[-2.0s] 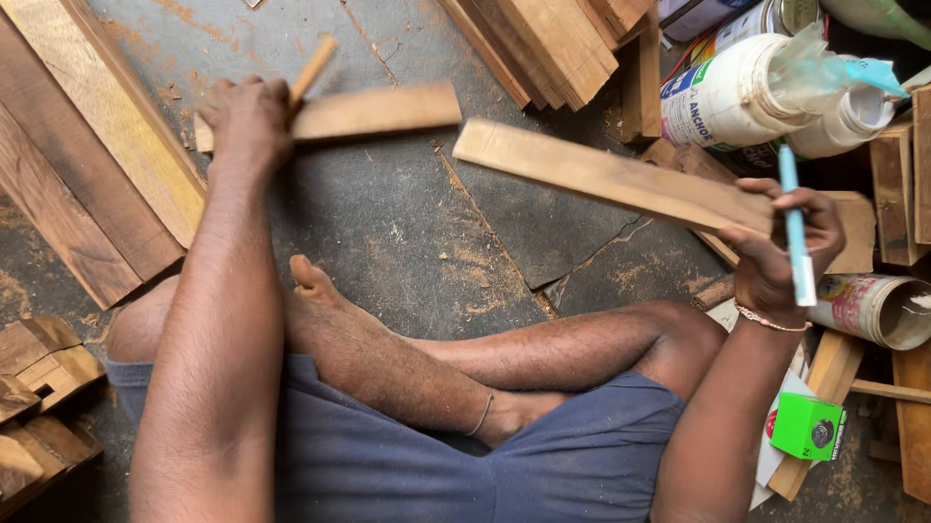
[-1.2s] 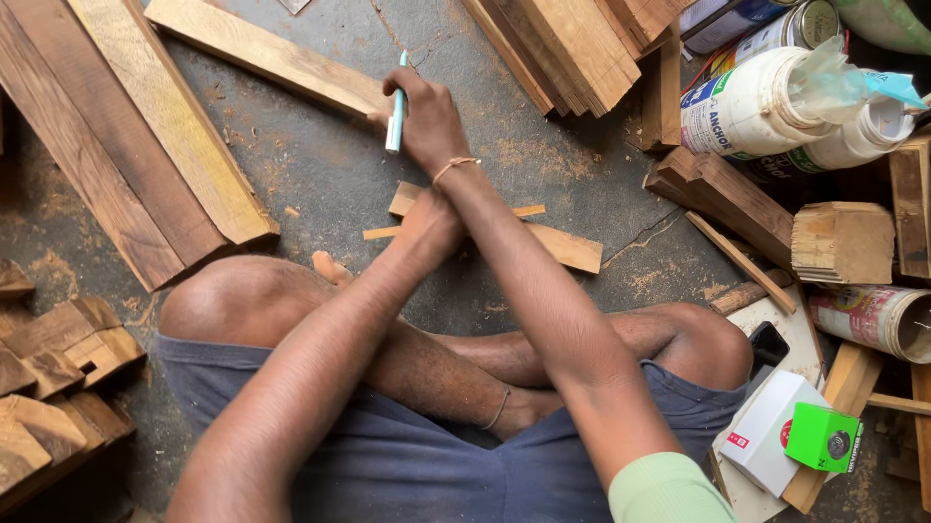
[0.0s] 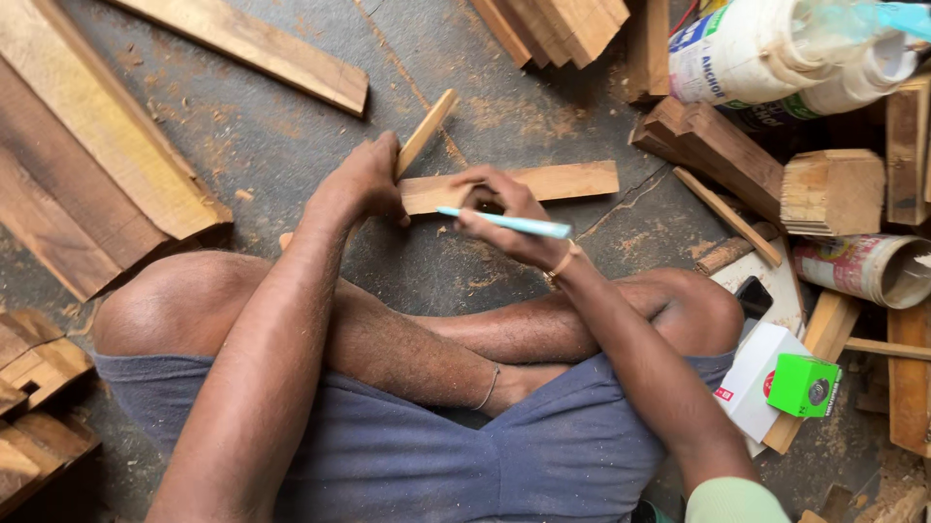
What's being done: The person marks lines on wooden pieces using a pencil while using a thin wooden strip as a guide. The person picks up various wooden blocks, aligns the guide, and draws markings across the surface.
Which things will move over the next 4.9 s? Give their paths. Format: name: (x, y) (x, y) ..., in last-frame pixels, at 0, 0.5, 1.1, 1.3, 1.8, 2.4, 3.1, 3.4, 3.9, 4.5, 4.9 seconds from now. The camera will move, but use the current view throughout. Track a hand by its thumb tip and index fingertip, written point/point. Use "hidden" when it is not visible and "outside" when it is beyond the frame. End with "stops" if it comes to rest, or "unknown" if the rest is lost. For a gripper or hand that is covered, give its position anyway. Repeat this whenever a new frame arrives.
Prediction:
light blue pen: (505, 222) (481, 208) (487, 186) (486, 185) (483, 187) (485, 188) (504, 192) (503, 202) stops
thin wooden guide strip: (381, 171) (388, 174) (394, 176) (394, 174) (394, 174) (395, 173) (406, 184) (409, 187) (403, 202) stops
short light brown wooden plank: (509, 186) (514, 186) (516, 182) (514, 180) (514, 181) (514, 180) (522, 177) stops
left hand: (406, 221)/(392, 165) (408, 218)/(394, 178) (404, 218)/(397, 177) (406, 220)/(401, 179) (406, 222)/(400, 178) (406, 223)/(400, 177) (423, 229)/(411, 173) (422, 230)/(411, 172) (427, 232)/(417, 174) (427, 236)/(415, 183) (427, 237)/(415, 182)
right hand: (474, 215)/(467, 198) (440, 221)/(441, 208) (440, 209)/(445, 201) (440, 209)/(447, 201) (438, 210)/(445, 201) (440, 211)/(448, 202) (453, 188)/(468, 187) stops

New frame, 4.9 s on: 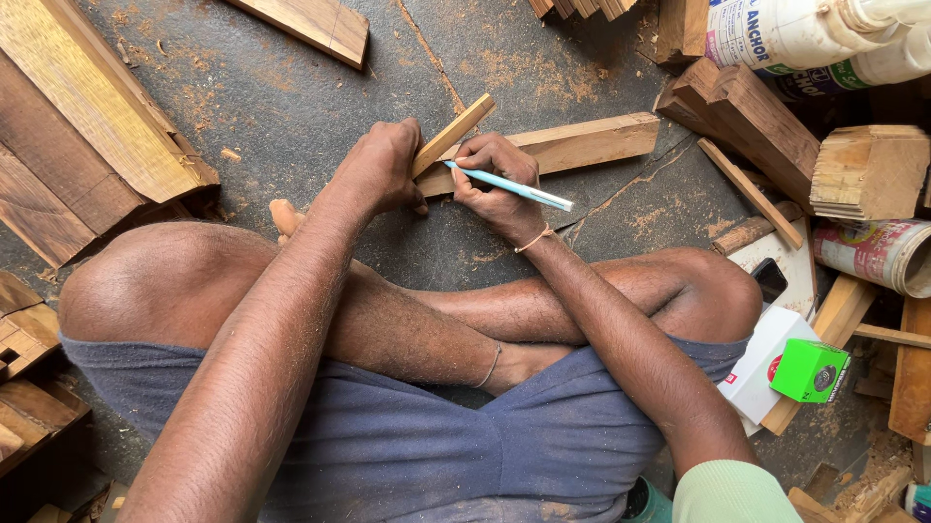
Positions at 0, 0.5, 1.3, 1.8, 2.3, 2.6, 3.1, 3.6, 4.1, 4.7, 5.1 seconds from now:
light blue pen: (508, 185) (507, 184) (516, 181) (708, 146) (637, 149) (590, 162) (594, 158) (589, 161) (588, 162) (615, 152) (603, 165)
thin wooden guide strip: (404, 174) (404, 174) (405, 174) (314, 61) (417, 121) (408, 116) (404, 118) (404, 116) (404, 116) (404, 121) (414, 131)
short light brown wooden plank: (535, 153) (535, 152) (538, 154) (433, 120) (411, 118) (397, 112) (394, 115) (393, 113) (393, 113) (395, 116) (392, 123)
left hand: (424, 214)/(412, 153) (425, 215)/(413, 154) (424, 211)/(414, 155) (325, 95)/(328, 63) (440, 118)/(448, 102) (430, 111)/(442, 96) (417, 118)/(439, 98) (414, 116)/(440, 96) (412, 116)/(440, 97) (441, 151)/(443, 109) (447, 148)/(440, 119)
right hand: (455, 166)/(466, 168) (455, 165)/(466, 167) (458, 165)/(469, 167) (629, 127)/(638, 127) (570, 154)/(572, 146) (534, 166)/(541, 160) (535, 165)/(544, 159) (533, 165)/(540, 159) (532, 165)/(540, 159) (548, 146)/(554, 142) (543, 153)/(555, 153)

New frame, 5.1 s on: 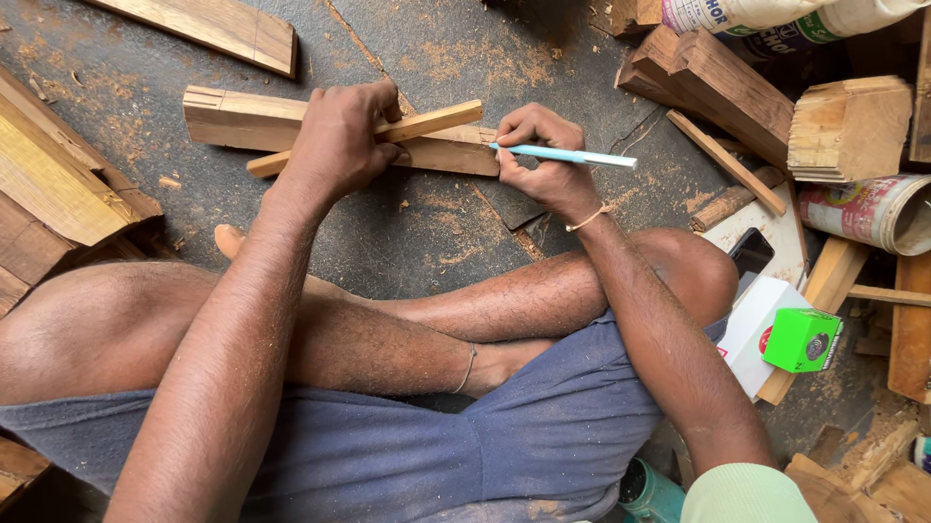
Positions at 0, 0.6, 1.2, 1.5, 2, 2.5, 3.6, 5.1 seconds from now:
light blue pen: (563, 154) (549, 160) (549, 158) (548, 159) (562, 144) (494, 172) (505, 165) (492, 163)
thin wooden guide strip: (367, 139) (366, 140) (366, 138) (365, 140) (364, 133) (341, 114) (431, 139) (437, 149)
short light brown wooden plank: (342, 134) (338, 140) (337, 139) (338, 141) (345, 136) (313, 141) (303, 145) (303, 145)
left hand: (404, 153)/(391, 123) (408, 156)/(389, 120) (410, 155)/(390, 121) (410, 157)/(390, 122) (407, 153)/(388, 122) (379, 116)/(357, 103) (426, 199)/(434, 82) (434, 197)/(434, 83)
right hand: (500, 148)/(512, 147) (492, 142)/(502, 142) (493, 140)/(501, 140) (493, 140)/(500, 141) (502, 131)/(505, 128) (459, 181)/(462, 142) (465, 151)/(463, 140) (456, 150)/(456, 138)

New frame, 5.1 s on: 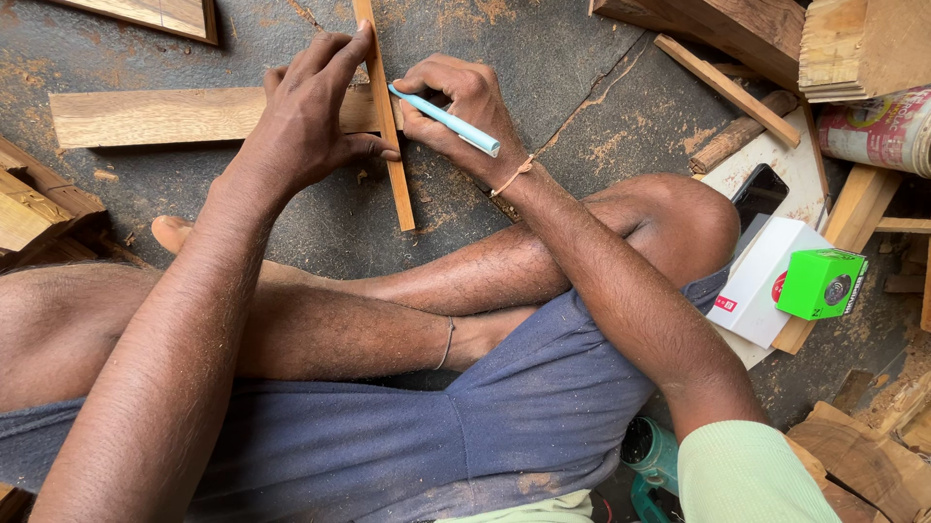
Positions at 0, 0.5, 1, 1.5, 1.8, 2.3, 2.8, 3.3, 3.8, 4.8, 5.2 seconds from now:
light blue pen: (445, 119) (465, 146) (456, 187) (433, 117) (508, 86) (483, 115) (400, 115) (400, 112) (397, 115) (393, 120) (405, 170)
thin wooden guide strip: (384, 109) (381, 106) (379, 101) (335, 85) (295, 63) (299, 105) (304, 103) (314, 99) stops
short light brown wooden plank: (230, 116) (231, 118) (229, 114) (248, 113) (387, 100) (432, 92) (434, 86) (439, 79) (447, 74) stops
left hand: (390, 163)/(368, 31) (391, 168)/(364, 31) (390, 166)/(364, 24) (364, 142)/(347, 45) (312, 87)/(300, 23) (309, 116)/(308, 26) (322, 162)/(301, 19) (333, 164)/(299, 23) (340, 161)/(295, 23) (342, 165)/(299, 25) (341, 165)/(300, 30)
right hand: (404, 108)/(402, 94) (426, 136)/(421, 130) (424, 160)/(414, 154) (410, 151)/(394, 75) (499, 101)/(483, 62) (453, 81)/(430, 81) (351, 110)/(349, 99) (349, 108)/(351, 101) (349, 110)/(350, 103) (348, 113)/(347, 106) (369, 169)/(367, 166)

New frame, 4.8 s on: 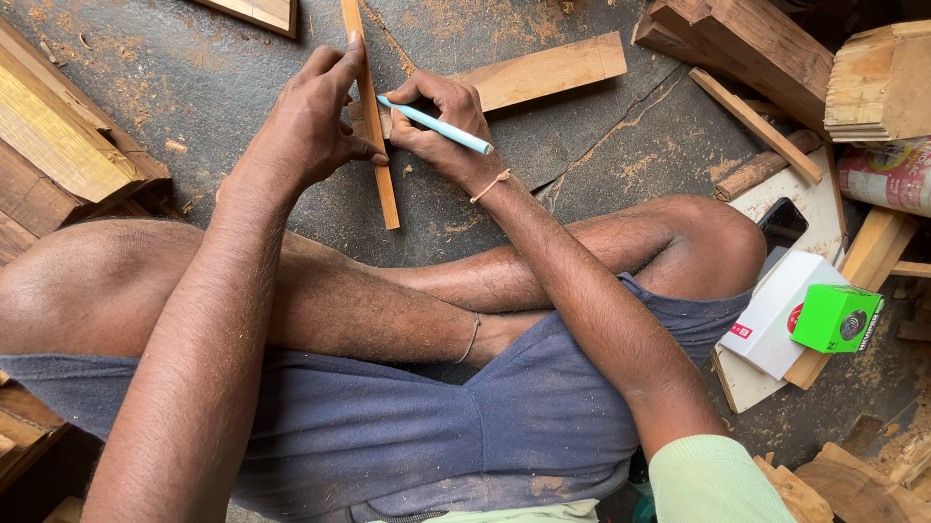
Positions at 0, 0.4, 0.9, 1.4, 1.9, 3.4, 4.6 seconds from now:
light blue pen: (435, 125) (440, 173) (423, 148) (491, 100) (551, 66) (512, 118) outside
thin wooden guide strip: (370, 108) (369, 103) (368, 101) (343, 74) outside (250, 51) (305, 3)
short light brown wooden plank: (495, 84) (488, 85) (486, 86) (468, 95) (539, 51) (488, 79) outside
long pale wooden plank: (255, 9) (255, 9) (255, 9) (255, 9) outside outside outside
left hand: (382, 164)/(359, 31) (381, 163)/(358, 36) (378, 164)/(355, 31) (359, 112)/outside (254, 15)/outside (246, 0)/outside outside
right hand: (394, 115)/(394, 108) (407, 169)/(405, 166) (390, 126)/(388, 114) (449, 124)/(447, 57) (509, 82)/(528, 32) (513, 113)/(508, 85) outside

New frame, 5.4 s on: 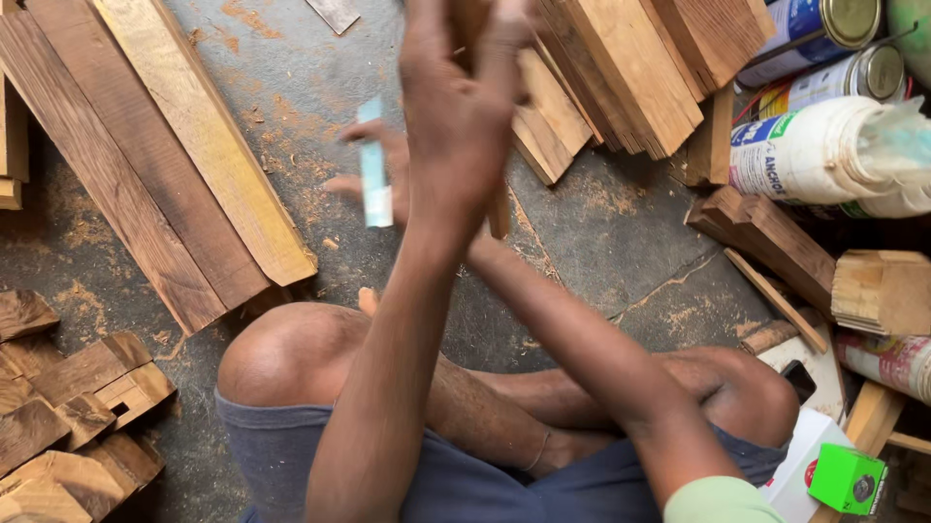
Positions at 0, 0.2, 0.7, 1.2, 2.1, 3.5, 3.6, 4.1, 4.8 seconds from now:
light blue pen: (374, 163) (282, 212) (469, 197) (672, 284) (638, 265) (579, 260) (578, 260) (579, 259) (599, 248)
thin wooden guide strip: (483, 116) (470, 54) (350, 44) (429, 160) (433, 239) (431, 247) (431, 246) (432, 246) (427, 223)
long yellowish wooden plank: (201, 134) (186, 133) (189, 76) (363, 186) stops
short notched brown wooden plank: hidden hidden (314, 142) (595, 270) (598, 247) (600, 254) (599, 254) (600, 253) (594, 249)
left hand: (507, 27)/(496, 17) (526, 19)/(515, 27) (393, 3)/(381, 42) (485, 95)/(456, 79) (497, 254)/(501, 223) (503, 262)/(503, 223) (502, 262)/(502, 223) (502, 262)/(504, 222) (490, 251)/(497, 217)
right hand: (383, 190)/(380, 144) (247, 254)/(269, 185) (446, 216)/(457, 178) (677, 284)/(654, 256) (594, 246)/(578, 231) (529, 238)/(542, 239) (529, 238)/(542, 239) (529, 238)/(541, 240) (544, 247)/(546, 243)

